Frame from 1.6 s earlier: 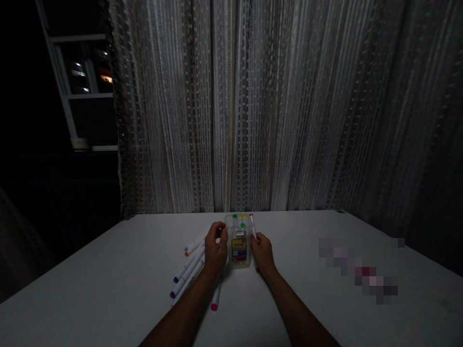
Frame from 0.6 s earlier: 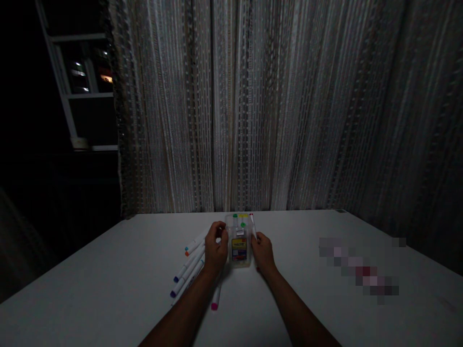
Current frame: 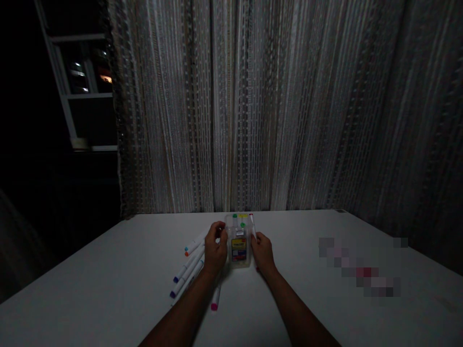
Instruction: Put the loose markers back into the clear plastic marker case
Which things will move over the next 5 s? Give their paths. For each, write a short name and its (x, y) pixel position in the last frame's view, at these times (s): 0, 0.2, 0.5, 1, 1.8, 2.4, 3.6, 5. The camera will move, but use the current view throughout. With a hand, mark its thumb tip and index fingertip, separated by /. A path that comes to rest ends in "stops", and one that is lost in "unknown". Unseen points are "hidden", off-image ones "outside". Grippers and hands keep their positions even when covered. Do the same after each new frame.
white marker with red cap: (255, 235) (255, 235) (255, 235) (254, 235) (258, 228) (244, 221) (233, 239) (233, 239)
left hand: (225, 229)/(226, 226) (226, 230)/(226, 225) (226, 229)/(225, 225) (226, 230)/(226, 225) (226, 229)/(225, 224) (239, 238)/(228, 218) (242, 241)/(231, 219) (236, 243)/(232, 217)
right hand: (250, 233)/(252, 242) (250, 233)/(253, 242) (250, 233)/(252, 242) (251, 234)/(252, 243) (256, 229)/(252, 234) (256, 219)/(256, 220) (247, 218)/(251, 219) (240, 211)/(239, 208)

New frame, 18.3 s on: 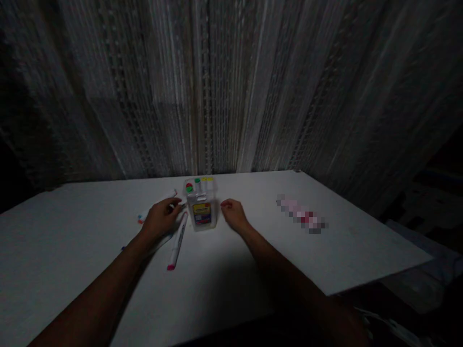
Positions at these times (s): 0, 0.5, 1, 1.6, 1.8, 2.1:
right hand: (225, 207)/(222, 206) (219, 207)/(218, 206) (219, 208)/(218, 206) (214, 201)/(213, 201) (214, 203)/(210, 202) (214, 206)/(206, 205)

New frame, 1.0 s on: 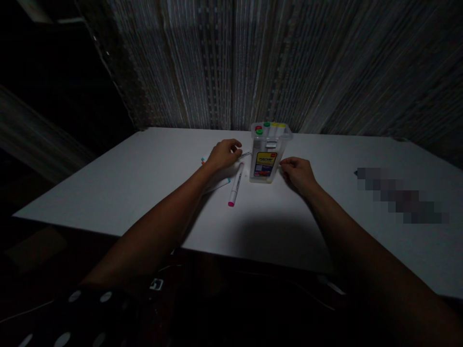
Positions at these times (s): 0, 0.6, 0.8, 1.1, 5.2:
smartphone with pink lit screen: (399, 196) (399, 196) (399, 196) (399, 196) (336, 228)
left hand: (238, 151)/(240, 147) (241, 148)/(243, 145) (243, 150)/(245, 150) (246, 155)/(249, 155) unknown
right hand: (281, 167)/(279, 164) (276, 158)/(275, 158) (275, 161)/(270, 159) (275, 164)/(266, 161) (334, 249)/(362, 236)

